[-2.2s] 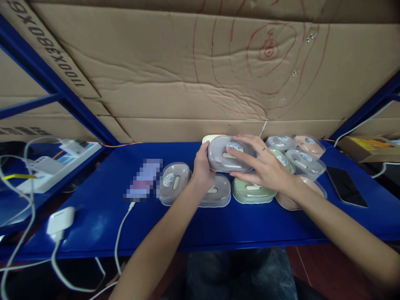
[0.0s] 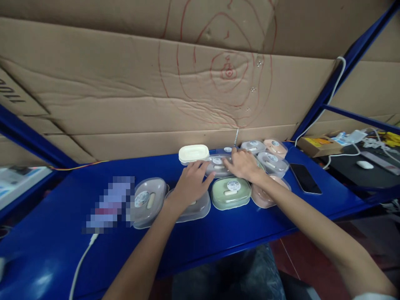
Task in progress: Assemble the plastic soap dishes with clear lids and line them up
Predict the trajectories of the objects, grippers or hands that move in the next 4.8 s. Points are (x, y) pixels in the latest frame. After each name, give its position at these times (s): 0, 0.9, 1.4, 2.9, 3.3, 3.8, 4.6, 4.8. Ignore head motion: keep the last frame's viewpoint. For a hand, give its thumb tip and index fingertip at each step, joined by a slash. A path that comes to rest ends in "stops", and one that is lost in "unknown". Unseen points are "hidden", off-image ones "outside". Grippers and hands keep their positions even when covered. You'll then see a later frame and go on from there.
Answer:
cream soap dish base: (194, 153) (194, 153) (193, 155) (192, 142) (198, 148) (221, 154) (204, 176) (203, 175)
gray slotted soap dish tray: hidden hidden hidden (218, 143) (239, 126) (223, 155) (220, 154) (218, 155)
clear lid with round sticker: (228, 150) (229, 149) (229, 150) (257, 133) (291, 129) (256, 137) (248, 138) (241, 143)
left hand: (212, 173)/(211, 166) (190, 159)/(190, 149) (193, 170)/(192, 150) (206, 162)/(190, 135) (213, 166)/(196, 140) (223, 182)/(212, 147) (212, 154)/(212, 152) (209, 160)/(210, 149)
right hand: (222, 158)/(231, 156) (230, 157)/(223, 147) (229, 161)/(227, 148) (271, 124)/(233, 131) (311, 128)/(261, 120) (272, 131)/(252, 134) (251, 140)/(240, 142) (238, 151)/(234, 141)

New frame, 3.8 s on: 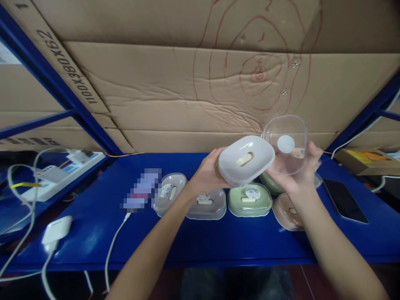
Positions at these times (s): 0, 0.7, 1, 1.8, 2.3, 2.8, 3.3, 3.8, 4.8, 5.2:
cream soap dish base: (244, 159) (226, 178) (225, 177) (233, 164) (235, 161) (230, 160) hidden hidden hidden hidden
gray slotted soap dish tray: (246, 160) (243, 159) (240, 159) (235, 163) (237, 161) (231, 160) (234, 168) (233, 176) (232, 169) (233, 168)
clear lid with round sticker: (286, 145) (275, 145) (267, 149) (257, 151) (256, 151) (259, 150) (237, 167) (236, 175) (233, 167) (234, 165)
left hand: (243, 187)/(235, 150) (235, 157)/(235, 155) (231, 164)/(232, 152) (228, 162)/(229, 155) (230, 162)/(229, 152) (226, 155)/(225, 154) (223, 150)/(223, 160) unknown
right hand: (308, 139)/(281, 141) (280, 147)/(265, 148) (263, 158)/(258, 146) (252, 173)/(254, 145) (246, 171)/(253, 146) (254, 168)/(255, 146) (239, 188)/(239, 148) (236, 194)/(234, 157) (239, 185)/(239, 150) (241, 182)/(240, 148)

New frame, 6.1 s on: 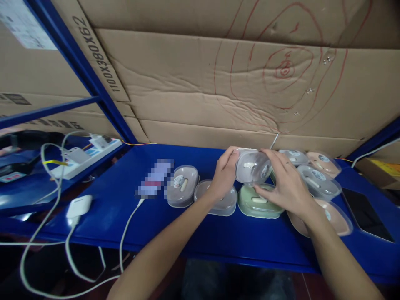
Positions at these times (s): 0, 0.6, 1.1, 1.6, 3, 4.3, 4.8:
gray slotted soap dish tray: (252, 167) (253, 168) (251, 164) (263, 166) (229, 156) stops
clear lid with round sticker: (254, 166) (254, 167) (253, 163) (263, 164) (229, 153) stops
gray soap dish with clear lid: (182, 186) (182, 186) (182, 186) (182, 186) (189, 181) (197, 152) (202, 152)
peach soap dish with clear lid: (325, 217) (325, 217) (325, 217) (325, 217) (319, 224) (284, 150) (269, 153)
left hand: (238, 148)/(245, 155) (243, 150)/(249, 159) (267, 172)/(251, 156) (259, 158)/(249, 150) (203, 174)/(195, 159) (197, 159)/(201, 146) (209, 158)/(209, 145)
right hand: (255, 181)/(259, 149) (255, 181)/(259, 148) (253, 182)/(259, 146) (280, 155)/(270, 144) (315, 243)/(324, 213) (282, 163)/(288, 141) unknown

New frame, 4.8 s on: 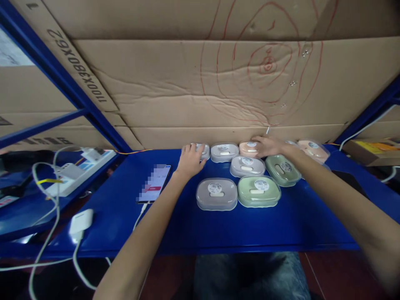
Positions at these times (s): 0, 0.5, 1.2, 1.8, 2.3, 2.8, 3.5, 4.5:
gray soap dish with clear lid: (248, 167) (248, 167) (248, 167) (239, 167) (225, 166) stops
gray soap dish with clear lid: (217, 193) (217, 193) (199, 171) (197, 167) (196, 167) (191, 167) stops
peach soap dish with clear lid: (262, 146) (252, 149) stops
green soap dish with clear lid: (283, 170) (283, 170) (283, 170) (283, 170) (283, 170) (273, 166) stops
left hand: (206, 157)/(204, 145) (211, 158)/(208, 143) (198, 180)/(202, 163) (193, 175)/(201, 159) (209, 177)/(202, 159) (222, 186)/(226, 169) (219, 184)/(224, 168) (219, 184)/(224, 168)

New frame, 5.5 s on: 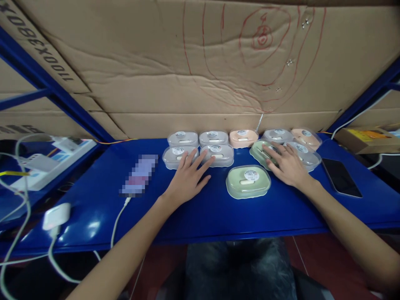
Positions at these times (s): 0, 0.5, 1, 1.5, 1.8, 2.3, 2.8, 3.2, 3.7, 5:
green soap dish with clear lid: (248, 182) (248, 182) (248, 182) (248, 182) (248, 182) (248, 182) (248, 182) (248, 182) (197, 185) (167, 180)
green soap dish with clear lid: (263, 152) (263, 152) (263, 153) (262, 153) (262, 153) (262, 157) (250, 153) stops
gray soap dish with clear lid: (306, 156) (306, 156) (306, 156) (306, 156) (306, 156) (306, 156) (306, 156) (306, 156) (306, 156) (212, 186)
left hand: (209, 174)/(215, 157) (209, 174)/(215, 157) (209, 175)/(215, 158) (209, 174)/(215, 158) (209, 174)/(215, 158) (209, 174)/(215, 158) (208, 174)/(214, 157) (208, 173)/(214, 156) (198, 193)/(207, 173) (191, 197)/(200, 181)
right hand: (267, 159)/(263, 146) (263, 158)/(262, 146) (263, 159)/(263, 146) (263, 158)/(261, 145) (262, 158)/(262, 146) (261, 166)/(263, 145) (254, 162)/(248, 143) (261, 197)/(251, 165) (203, 210)/(194, 176) (223, 197)/(218, 188)

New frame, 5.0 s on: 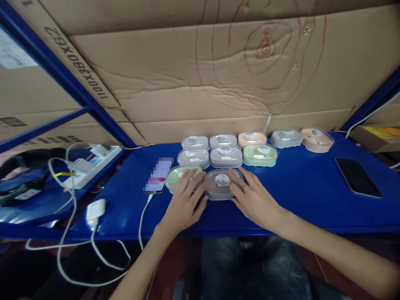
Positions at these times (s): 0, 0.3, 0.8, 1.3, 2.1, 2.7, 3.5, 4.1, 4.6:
green soap dish with clear lid: (183, 179) (178, 179) (180, 178) (180, 178) (180, 178) (186, 178) (196, 177) (192, 176) (192, 176)
gray soap dish with clear lid: (286, 138) (286, 138) (288, 145) (263, 179) (263, 176) (263, 176) (269, 172) (272, 172) (272, 172)
peach soap dish with clear lid: (317, 139) (317, 139) (317, 139) (317, 139) (295, 140) (282, 139) stops
left hand: (204, 195)/(212, 180) (208, 196)/(214, 176) (211, 198)/(218, 176) (213, 199)/(220, 176) (214, 195)/(221, 175) (190, 192)/(186, 162) (205, 189)/(203, 158) (239, 199)/(243, 164) (249, 188)/(251, 163)
right hand: (234, 195)/(228, 186) (245, 182)/(243, 161) (290, 153)/(288, 139) (267, 192)/(261, 174) (299, 147)/(299, 138) (287, 149)/(288, 131) (273, 185)/(269, 161) (271, 292)/(229, 281) unknown

